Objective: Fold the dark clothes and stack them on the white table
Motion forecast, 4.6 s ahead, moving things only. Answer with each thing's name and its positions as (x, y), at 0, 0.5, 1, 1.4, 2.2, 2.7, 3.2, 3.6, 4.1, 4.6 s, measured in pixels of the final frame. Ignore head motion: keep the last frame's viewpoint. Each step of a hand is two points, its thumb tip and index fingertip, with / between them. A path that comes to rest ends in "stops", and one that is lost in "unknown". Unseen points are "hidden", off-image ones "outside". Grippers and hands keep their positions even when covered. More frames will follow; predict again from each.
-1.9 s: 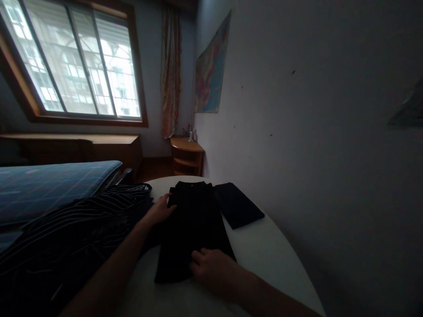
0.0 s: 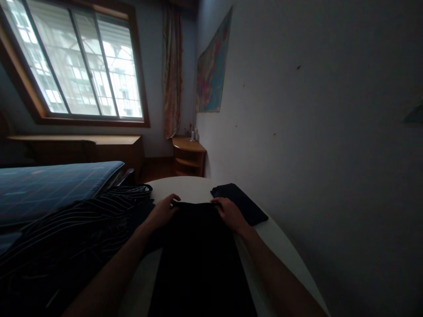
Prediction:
plain black shirt: (200, 252) (200, 251) (199, 251) (201, 256) (200, 265) (199, 266) (200, 266) (199, 262) (200, 264) (200, 308)
left hand: (177, 209)/(180, 202) (171, 212)/(172, 208) (176, 210)/(175, 205) (176, 212)/(177, 199) (185, 223)/(182, 208) (183, 231)/(187, 220) (180, 234)/(185, 221) (180, 222)/(183, 213) (176, 219)/(179, 210) (149, 309)/(173, 294)
right hand: (217, 207)/(211, 203) (222, 208)/(212, 200) (212, 206)/(208, 201) outside unknown

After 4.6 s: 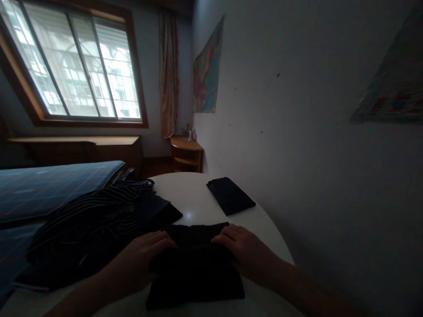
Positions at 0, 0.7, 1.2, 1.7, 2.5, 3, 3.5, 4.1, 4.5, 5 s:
plain black shirt: (196, 262) (195, 269) (200, 262) (204, 260) (202, 265) (216, 243) (222, 192) (230, 194) stops
left hand: (157, 265)/(175, 255) (185, 245)/(190, 236) (187, 251)/(185, 230) (190, 263)/(198, 236) (185, 247)/(194, 244) (174, 230)/(175, 216) (178, 240)/(181, 225) stops
right hand: (230, 252)/(213, 245) (204, 251)/(204, 243) (208, 245)/(210, 231) (223, 233)/(224, 233) (194, 241)/(200, 234) (215, 222)/(214, 216) (221, 178)/(221, 174) (231, 182)/(235, 180) (229, 181)/(234, 179) (225, 189)/(228, 185)

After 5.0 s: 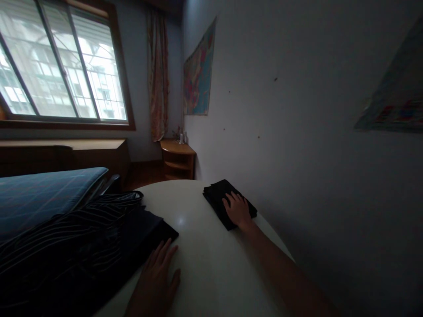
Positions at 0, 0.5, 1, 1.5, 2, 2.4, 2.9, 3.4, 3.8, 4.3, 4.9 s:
black shirt with white stripes: (67, 236) (67, 236) (67, 236) (67, 236) (67, 236) (67, 236) (65, 244) (85, 238) (151, 262) (150, 274) (146, 280)
left hand: (173, 268)/(176, 247) (174, 271)/(177, 250) (175, 270)/(177, 249) (172, 264)/(176, 245) (153, 253)/(151, 237) (152, 256)/(158, 251) (102, 223)/(104, 210) (134, 212)/(149, 198) (160, 207)/(168, 197) (154, 219)/(154, 205) (163, 240)/(175, 232)
right hand: (223, 199)/(226, 194) (219, 212)/(220, 201) (217, 213)/(219, 202) (217, 213)/(219, 201) (218, 214)/(220, 202) (217, 217)/(218, 204) (214, 220)/(216, 208) (210, 224)/(212, 209) (195, 250)/(190, 245) (183, 294)/(178, 265) (191, 264)/(192, 229)

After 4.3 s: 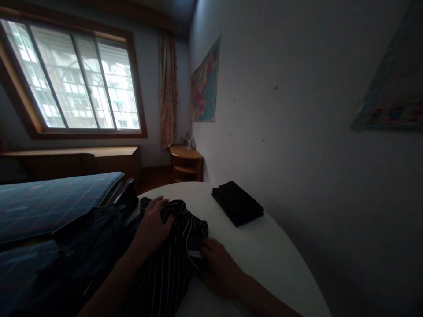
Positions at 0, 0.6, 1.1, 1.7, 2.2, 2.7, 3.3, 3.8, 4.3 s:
black shirt with white stripes: (169, 260) (167, 261) (173, 259) (190, 240) (189, 254) (180, 249) (195, 246) (190, 214) (184, 233)
left hand: (173, 210)/(172, 200) (181, 228)/(190, 222) (195, 225)/(184, 203) (190, 221)/(191, 211) (185, 222)/(174, 203) (169, 203)/(161, 188) (202, 245)/(204, 222) unknown
right hand: (198, 276)/(192, 253) (206, 245)/(205, 218) (201, 199)/(204, 202) (208, 197)/(208, 178) (200, 208)/(196, 190) (203, 211)/(204, 216) (212, 188)/(210, 175) (257, 170)/(255, 164) (219, 236)/(223, 218)

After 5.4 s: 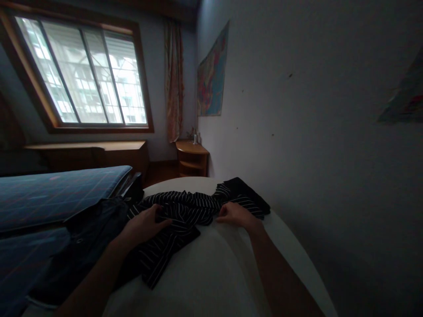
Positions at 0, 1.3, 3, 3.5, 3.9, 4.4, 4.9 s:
black shirt with white stripes: (185, 216) (178, 209) (193, 222) (191, 219) (204, 222) (211, 245) (227, 270)
right hand: (218, 221)/(221, 219) (248, 181)/(247, 177) (232, 214)/(234, 204) (270, 176)/(266, 177) (300, 181)/(292, 183) (261, 200)/(253, 200) (265, 180)/(253, 179)

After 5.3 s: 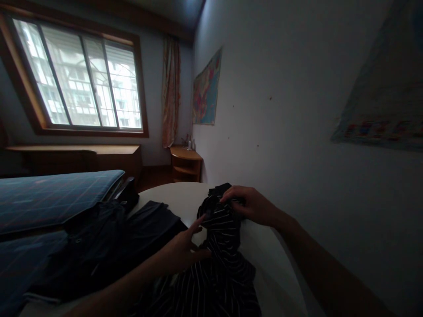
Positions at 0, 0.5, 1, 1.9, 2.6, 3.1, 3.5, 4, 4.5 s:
black shirt with white stripes: (213, 266) (203, 267) (192, 237) (190, 252) (176, 228) (176, 228) (175, 230) (177, 227) (181, 228)
left hand: (208, 253)/(207, 224) (187, 246)/(193, 231) (161, 174)/(153, 166) (178, 207)/(185, 208) (176, 228)/(177, 221) (164, 235)/(165, 237) (151, 226)/(147, 233) (139, 217)/(136, 219) (170, 274)/(174, 261)
right hand: (230, 204)/(220, 204) (222, 243)/(217, 226) (223, 185)/(222, 184) (226, 209)/(227, 211) (208, 222)/(210, 220) (205, 227)/(203, 229) (205, 227)/(205, 227) (224, 212)/(222, 206) (220, 228)/(217, 222)

